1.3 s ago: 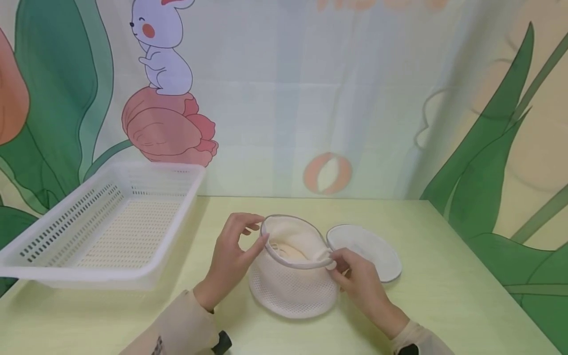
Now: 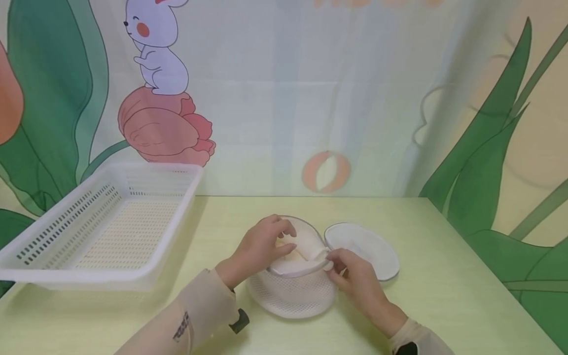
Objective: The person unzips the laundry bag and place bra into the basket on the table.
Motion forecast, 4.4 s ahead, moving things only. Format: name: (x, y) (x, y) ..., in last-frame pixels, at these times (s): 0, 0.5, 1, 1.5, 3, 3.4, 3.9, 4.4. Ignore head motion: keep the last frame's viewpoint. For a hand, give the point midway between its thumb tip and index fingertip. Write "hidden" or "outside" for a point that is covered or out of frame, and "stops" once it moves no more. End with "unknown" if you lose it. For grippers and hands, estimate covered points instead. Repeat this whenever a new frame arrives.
beige bra: (288, 250) (288, 250) (290, 263) (290, 264) (290, 267) (290, 266) (292, 268) (292, 263)
left hand: (293, 237) (291, 249) (287, 256) (282, 258) (284, 257) (285, 256) (287, 265) (286, 261)

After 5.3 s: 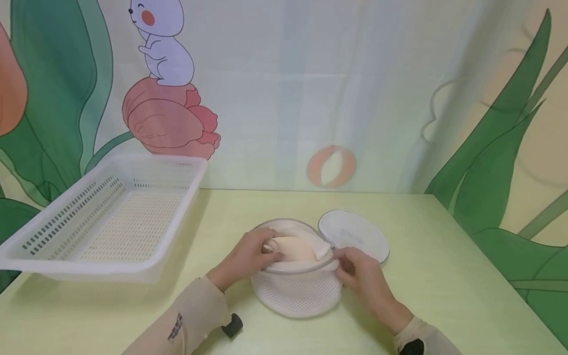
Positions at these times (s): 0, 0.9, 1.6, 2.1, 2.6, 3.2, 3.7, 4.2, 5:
beige bra: (292, 250) (290, 242) (288, 230) (285, 222) (281, 212) (261, 205) (215, 198) (161, 181) (130, 222)
left hand: (284, 246) (279, 237) (271, 222) (266, 212) (260, 201) (241, 191) (203, 181) (152, 168) (130, 203)

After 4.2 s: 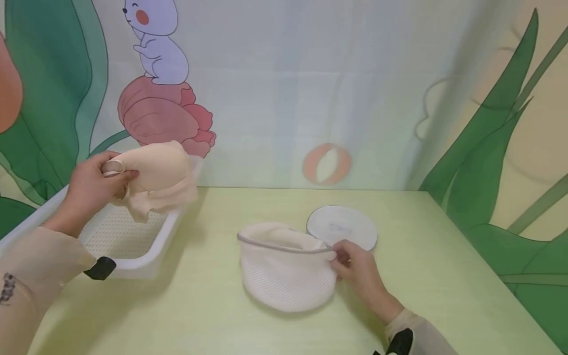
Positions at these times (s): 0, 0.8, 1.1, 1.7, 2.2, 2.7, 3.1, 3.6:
beige bra: (156, 178) (126, 220) (126, 231) (125, 239) stops
left hand: (147, 166) (125, 201) (135, 216) (139, 229) (140, 233) (142, 233) (142, 227) unknown

